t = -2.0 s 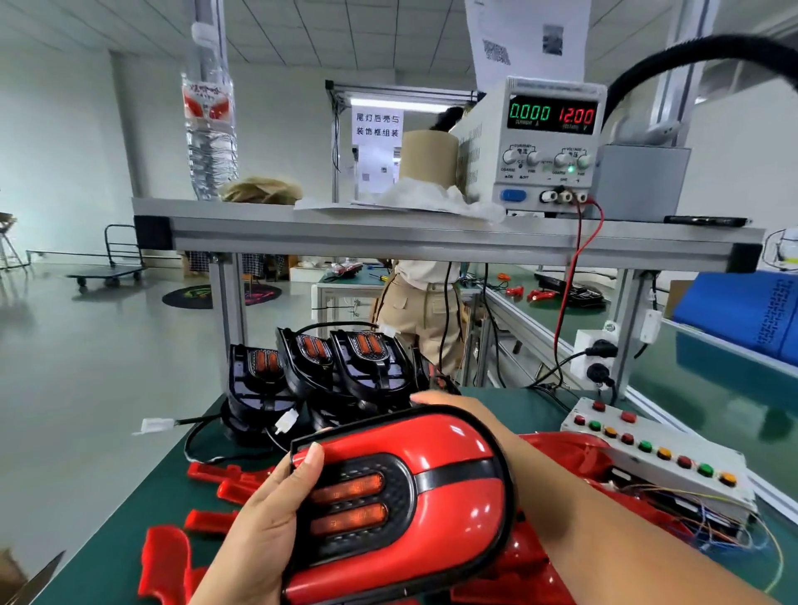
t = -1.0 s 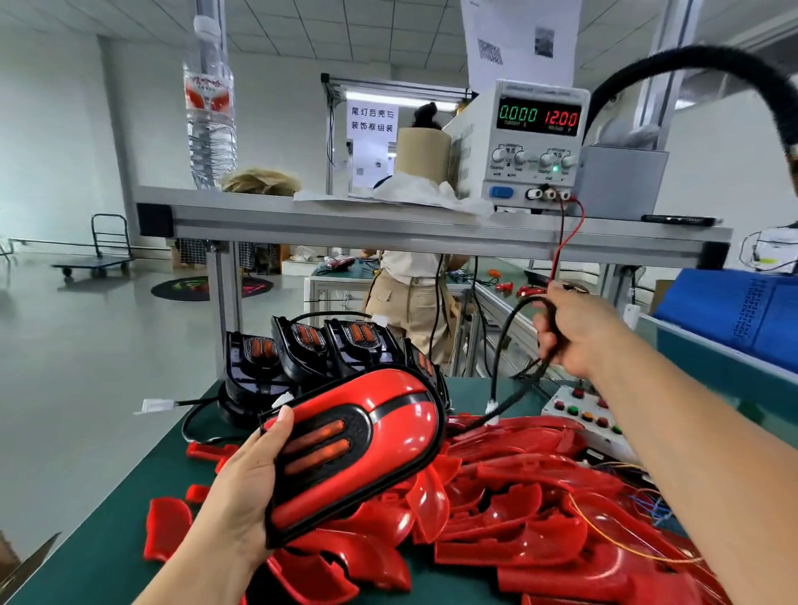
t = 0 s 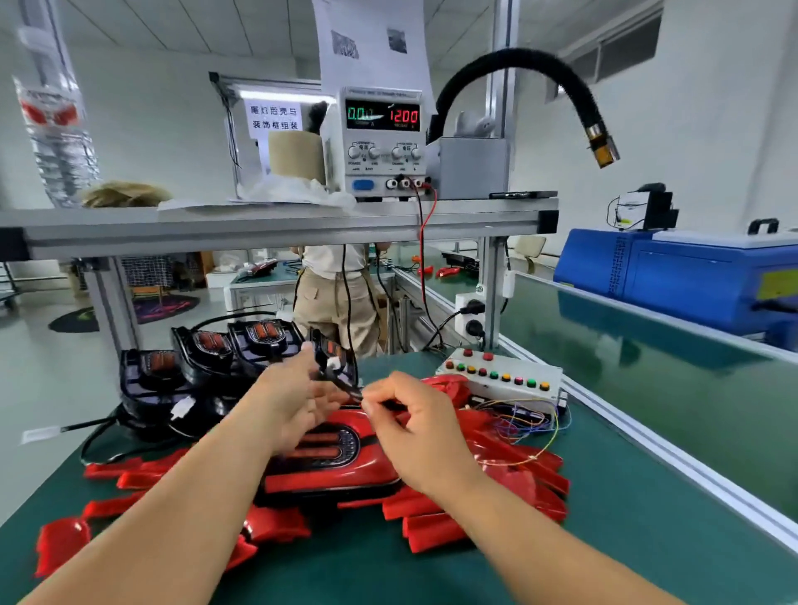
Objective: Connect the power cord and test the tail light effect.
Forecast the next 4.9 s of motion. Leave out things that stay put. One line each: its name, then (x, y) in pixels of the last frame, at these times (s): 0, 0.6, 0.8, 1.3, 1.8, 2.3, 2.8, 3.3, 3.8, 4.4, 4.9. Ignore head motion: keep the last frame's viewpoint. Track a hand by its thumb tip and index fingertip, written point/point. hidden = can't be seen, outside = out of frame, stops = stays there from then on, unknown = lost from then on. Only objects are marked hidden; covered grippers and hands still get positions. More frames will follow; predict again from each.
red and black tail light with cable: (343, 454) (328, 474) (328, 474) (328, 474) (328, 474) (328, 474) (328, 474) (328, 474) (353, 467) (357, 464) (365, 459)
white test power connector with wires: hidden hidden hidden (486, 339) (480, 347) (481, 347) (468, 363) hidden hidden (462, 401) (462, 401)
left hand: (312, 349)/(332, 369) (313, 198)/(299, 171) (390, 186)/(384, 156) (458, 315)/(469, 320) (470, 322)/(453, 351) (477, 326)/(458, 353) (468, 338)/(461, 358) (261, 523)/(266, 388) (298, 514)/(269, 391) (316, 507)/(269, 394) (326, 498)/(267, 397)
right hand: (368, 403)/(361, 404) (492, 380)/(494, 389) (474, 404)/(481, 416) (489, 349)/(487, 352) (483, 354)/(481, 352) (489, 351)/(487, 360) (476, 367)/(474, 376) (478, 378)/(471, 372) (461, 391)/(456, 380) (487, 398)/(466, 360) (484, 394)/(467, 376)

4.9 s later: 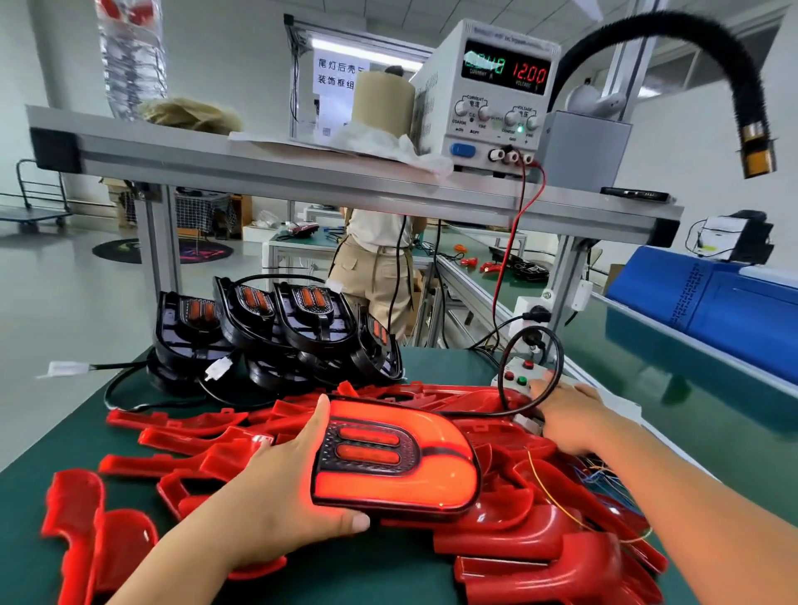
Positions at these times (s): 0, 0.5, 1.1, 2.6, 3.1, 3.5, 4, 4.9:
right hand: (549, 419)/(528, 393) (563, 424)/(530, 380) (599, 449)/(594, 415) (598, 457)/(591, 425) (527, 415)/(523, 395) (527, 418)/(523, 392) (530, 412)/(528, 393) (522, 402)/(499, 378)

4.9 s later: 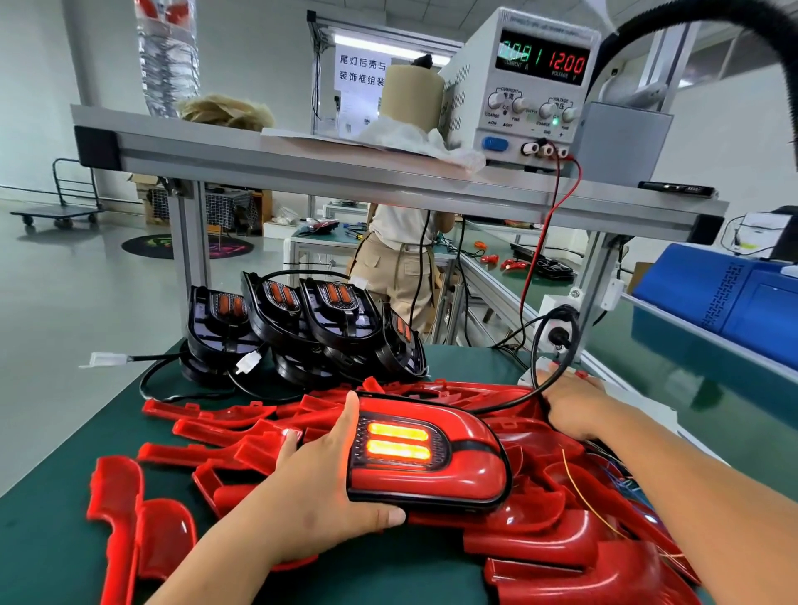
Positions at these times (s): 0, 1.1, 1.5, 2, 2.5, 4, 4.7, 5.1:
red and black tail light with cable: (424, 454) (425, 452) (431, 450) (428, 458) (430, 460) (430, 460) (421, 457) (424, 405)
white test power connector with wires: (567, 427) (567, 427) (567, 423) (557, 417) (555, 378) hidden hidden hidden
left hand: (406, 502)/(350, 376) (410, 504)/(347, 381) (417, 501)/(352, 378) (420, 529)/(356, 378) (543, 402)/(558, 345) (509, 244)/(487, 257) (228, 324)/(265, 344) (310, 409)/(273, 326)
right hand: (551, 402)/(525, 378) (608, 399)/(594, 390) (572, 413)/(592, 444) (559, 413)/(575, 426) (552, 376)/(563, 388) (502, 346)/(508, 313) (435, 549)/(416, 391) (420, 480)/(442, 346)

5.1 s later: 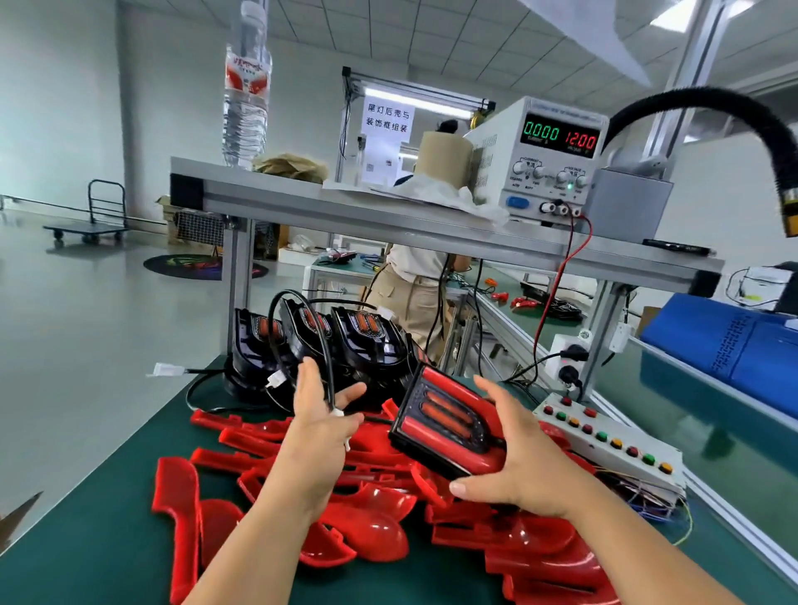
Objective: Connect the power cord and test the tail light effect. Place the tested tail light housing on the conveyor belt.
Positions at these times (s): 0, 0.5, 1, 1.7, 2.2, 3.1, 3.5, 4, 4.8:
red and black tail light with cable: (451, 427) (416, 362) (375, 346) (415, 403) (723, 433) (797, 407) (733, 404) (772, 407) outside
left hand: (350, 424)/(321, 348) (349, 394)/(342, 368) (316, 357)/(341, 360) (377, 360)/(411, 376) (668, 418)/(695, 416) (782, 401)/(772, 380) (745, 393)/(710, 375) (730, 418)/(728, 391) outside
right hand: (450, 492)/(469, 374) (408, 455)/(448, 315) (342, 397)/(419, 316) (456, 363)/(452, 356) (776, 464)/(770, 456) outside (777, 448)/(747, 428) outside outside

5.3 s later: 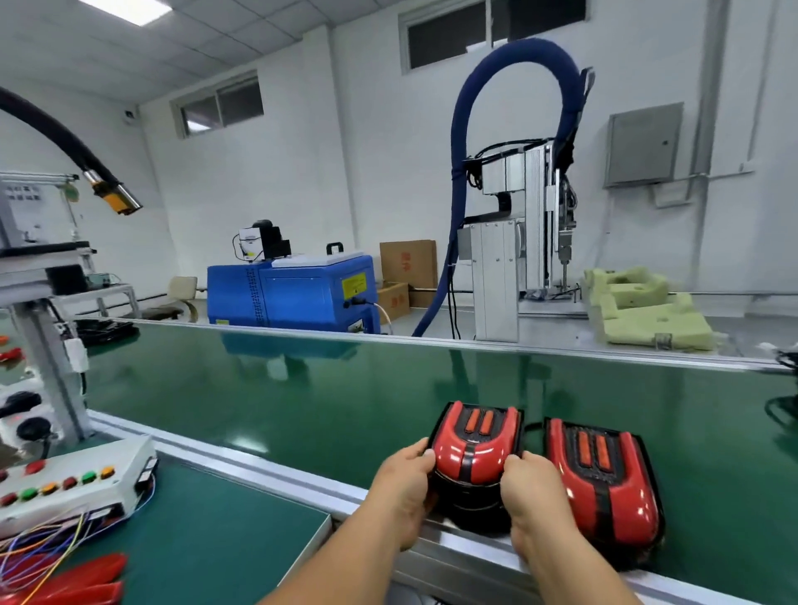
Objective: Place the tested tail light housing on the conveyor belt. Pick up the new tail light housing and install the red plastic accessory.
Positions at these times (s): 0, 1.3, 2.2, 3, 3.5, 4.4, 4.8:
left hand: (433, 457)/(441, 441) (47, 485)/(32, 458) unknown
right hand: (512, 471)/(491, 464) (159, 452)/(190, 423) outside outside outside outside outside

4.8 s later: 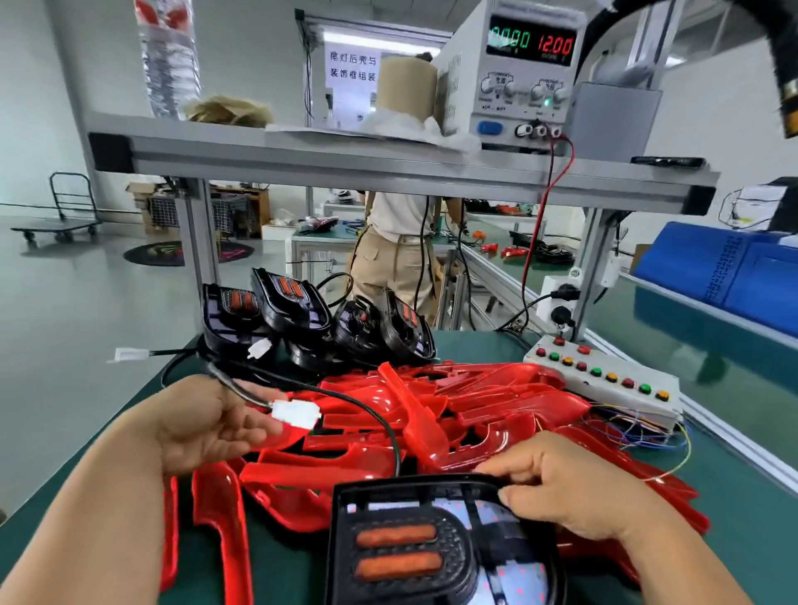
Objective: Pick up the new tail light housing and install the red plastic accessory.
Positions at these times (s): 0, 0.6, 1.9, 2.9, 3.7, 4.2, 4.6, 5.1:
black tail light housing with cable: (439, 549) (436, 547) (379, 422) (392, 400) (430, 368) (423, 373) (425, 363) (425, 359)
curved red plastic accessory: (418, 418) (418, 418) (402, 446) (406, 426) (430, 386) (429, 394) (423, 399) (422, 397)
left hand: (234, 426)/(281, 407) (252, 352)/(248, 340) (337, 360)/(354, 373) (345, 344)/(346, 344) (405, 396)/(404, 381) (399, 387)/(404, 392) (390, 386)/(378, 332) (376, 385)/(372, 332)
right hand: (490, 494)/(447, 478) (425, 421)/(435, 434) (442, 418)/(436, 407) (449, 390)/(428, 395) (478, 375)/(494, 336) (463, 383)/(450, 374) (469, 381)/(451, 361) (469, 383)/(464, 356)

